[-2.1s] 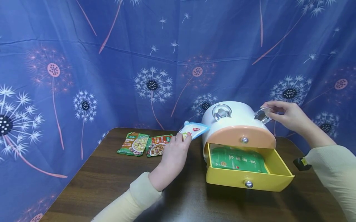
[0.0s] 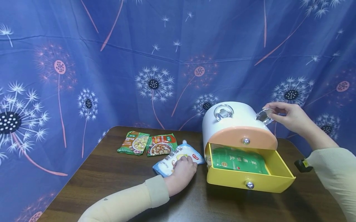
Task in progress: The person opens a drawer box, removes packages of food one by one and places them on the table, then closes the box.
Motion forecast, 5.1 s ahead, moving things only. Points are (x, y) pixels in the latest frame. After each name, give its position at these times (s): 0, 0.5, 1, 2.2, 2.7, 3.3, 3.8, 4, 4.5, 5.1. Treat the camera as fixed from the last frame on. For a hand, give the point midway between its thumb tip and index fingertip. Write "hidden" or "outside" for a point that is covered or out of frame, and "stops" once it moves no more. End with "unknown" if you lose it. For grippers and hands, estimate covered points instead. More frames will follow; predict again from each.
plain green food pouch: (239, 160) (239, 160) (239, 160) (239, 160) (239, 160) (239, 160) (239, 160) (239, 160) (253, 166) (253, 165)
left hand: (193, 168) (194, 169) (195, 168) (211, 143) (237, 148) (253, 160) (255, 166) (252, 168) stops

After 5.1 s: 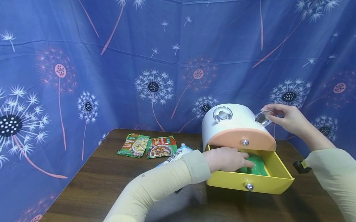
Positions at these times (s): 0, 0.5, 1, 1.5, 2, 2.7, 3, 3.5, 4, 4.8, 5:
plain green food pouch: (251, 165) (252, 166) (255, 166) (256, 165) (255, 164) (250, 162) (254, 162) (257, 159) (263, 157) (256, 146) (248, 140)
left hand: (252, 170) (253, 171) (252, 174) (251, 167) (253, 163) (253, 157) (254, 156) (255, 152) (256, 148) (240, 135) (232, 132)

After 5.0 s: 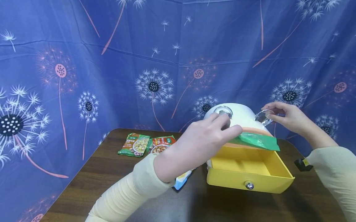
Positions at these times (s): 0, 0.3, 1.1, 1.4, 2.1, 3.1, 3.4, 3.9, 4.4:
plain green food pouch: (249, 139) (237, 135) (197, 133) (186, 135) (168, 141) (154, 149) (152, 152) (147, 158) (146, 162)
left hand: (232, 131) (219, 129) (185, 131) (175, 134) (159, 141) (144, 150) (143, 152) (142, 156) (143, 161)

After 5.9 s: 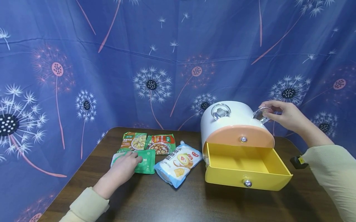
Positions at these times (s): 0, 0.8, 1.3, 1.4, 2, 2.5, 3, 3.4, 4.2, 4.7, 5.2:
left hand: (139, 165) (160, 155) (173, 152) (177, 151) (194, 152) (204, 154) (215, 157) (222, 161) (236, 169) (246, 177) (259, 185)

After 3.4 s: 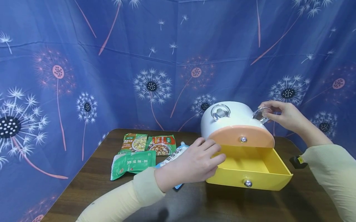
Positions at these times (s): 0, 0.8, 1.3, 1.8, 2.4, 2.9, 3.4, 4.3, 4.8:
yellow drawer: (248, 172) (248, 172) (248, 172) (248, 172) (247, 169) (247, 169) (247, 168) (247, 166) (246, 161)
left hand: (222, 161) (236, 169) (247, 177) (259, 185) (266, 191) (263, 190) (260, 188) (258, 180) (257, 175)

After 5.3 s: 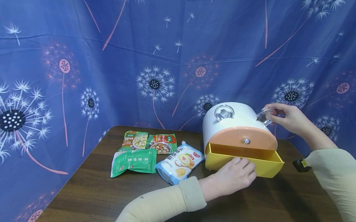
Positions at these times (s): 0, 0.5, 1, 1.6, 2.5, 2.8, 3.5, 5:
yellow drawer: (246, 159) (246, 158) (245, 156) (243, 154) (242, 154) stops
left hand: (257, 172) (256, 169) (255, 166) (252, 162) (250, 160) (251, 163) (248, 173) (246, 175)

